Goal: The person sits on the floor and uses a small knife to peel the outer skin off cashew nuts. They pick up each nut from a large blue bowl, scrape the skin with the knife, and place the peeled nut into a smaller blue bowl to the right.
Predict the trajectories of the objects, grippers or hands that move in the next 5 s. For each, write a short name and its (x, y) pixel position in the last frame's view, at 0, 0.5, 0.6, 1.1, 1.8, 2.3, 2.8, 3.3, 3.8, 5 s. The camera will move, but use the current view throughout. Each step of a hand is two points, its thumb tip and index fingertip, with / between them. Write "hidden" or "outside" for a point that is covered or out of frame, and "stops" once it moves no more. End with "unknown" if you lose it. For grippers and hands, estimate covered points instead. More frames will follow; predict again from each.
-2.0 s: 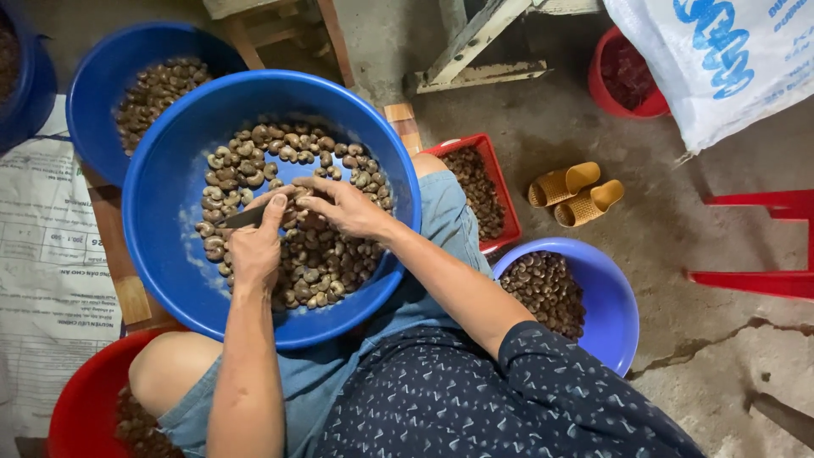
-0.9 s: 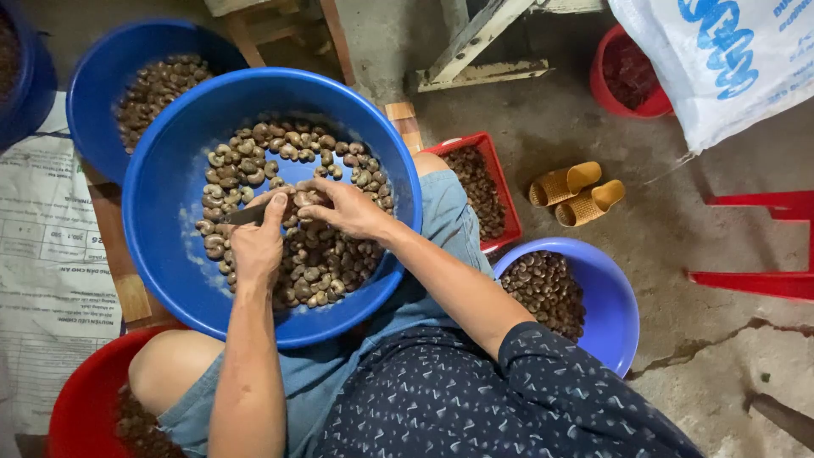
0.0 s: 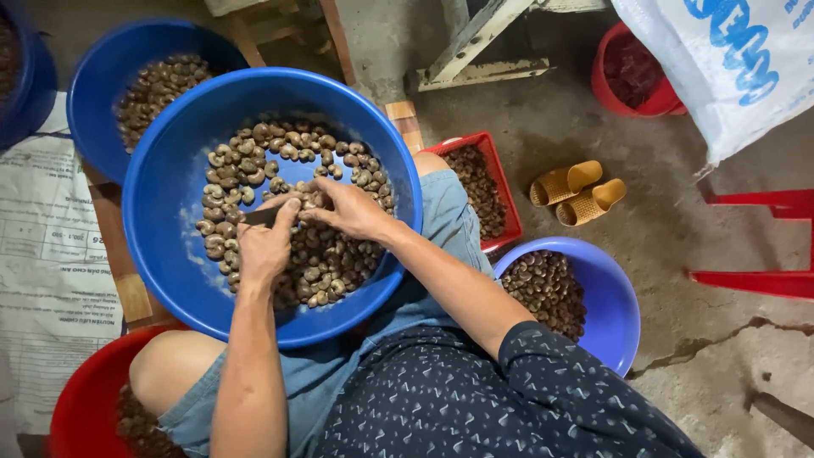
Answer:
small dark knife: (265, 216) (265, 215) (258, 214) (256, 214) (249, 214) (255, 213) (252, 214) stops
left hand: (295, 203)/(296, 200) (292, 202)/(294, 201) (290, 202)/(291, 201) (286, 198)/(291, 195) (285, 194)/(289, 192) stops

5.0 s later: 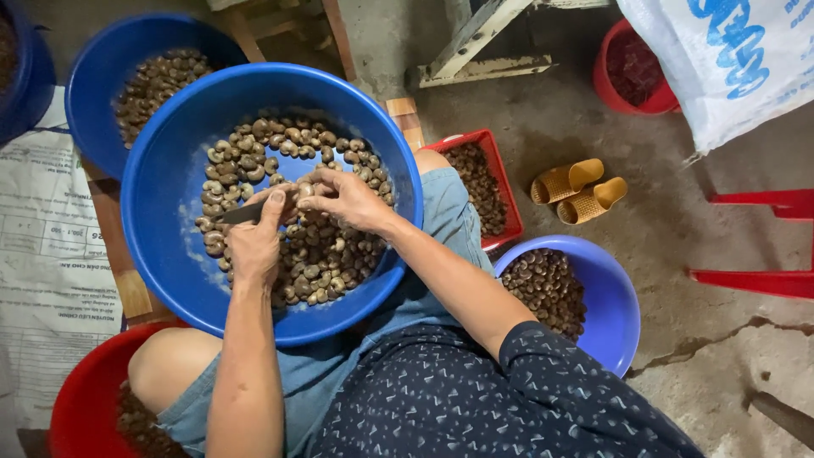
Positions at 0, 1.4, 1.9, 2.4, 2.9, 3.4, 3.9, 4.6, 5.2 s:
cashew nut: (305, 190) (304, 189) (302, 189) (302, 190) (303, 189) (322, 174) hidden hidden hidden
right hand: (304, 202)/(305, 182) (305, 202)/(303, 183) (303, 201)/(302, 181) (302, 204)/(301, 180) (302, 204)/(300, 178) (321, 188)/(323, 162) (525, 225)/(528, 227) (381, 178)/(368, 157) (324, 201)/(321, 183)

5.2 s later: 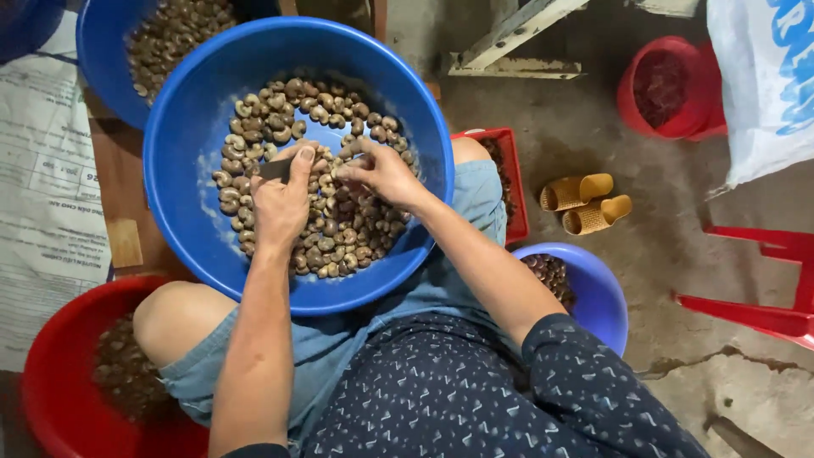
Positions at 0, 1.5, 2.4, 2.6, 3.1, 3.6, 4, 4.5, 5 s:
left hand: (305, 149)/(317, 147) (310, 159)/(320, 157) (315, 158)/(326, 158) (314, 159)/(326, 158) (318, 160)/(330, 158) (304, 157)/(311, 157) stops
right hand: (346, 175)/(344, 156) (342, 169)/(341, 154) (340, 170)/(343, 156) (341, 168)/(344, 157) (344, 166)/(345, 156) (470, 162)/(481, 157) (533, 269)/(540, 276) (523, 186)/(531, 176) (353, 123)/(351, 119)

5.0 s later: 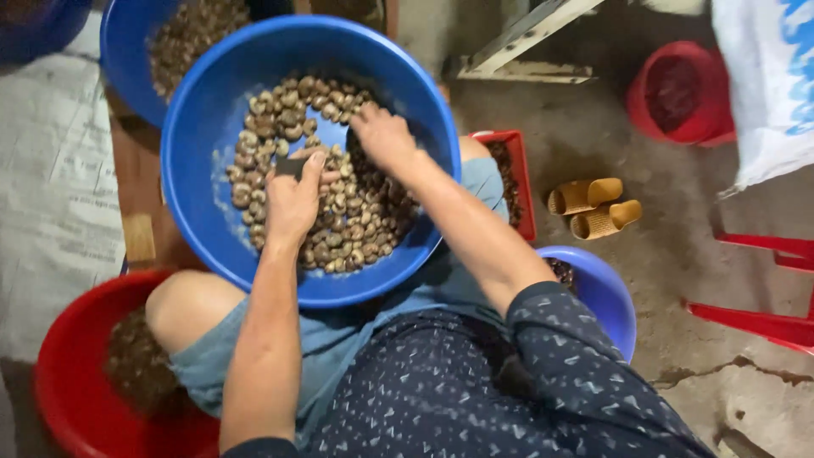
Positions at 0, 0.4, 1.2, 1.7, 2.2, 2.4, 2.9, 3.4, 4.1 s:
right hand: (361, 126)/(360, 122) (369, 140)/(371, 135) (341, 162)/(338, 141) (344, 161)/(336, 143) (342, 162)/(334, 145) (339, 164)/(332, 146) (338, 164)/(332, 147) (333, 168)/(327, 148) (332, 159)/(323, 153)

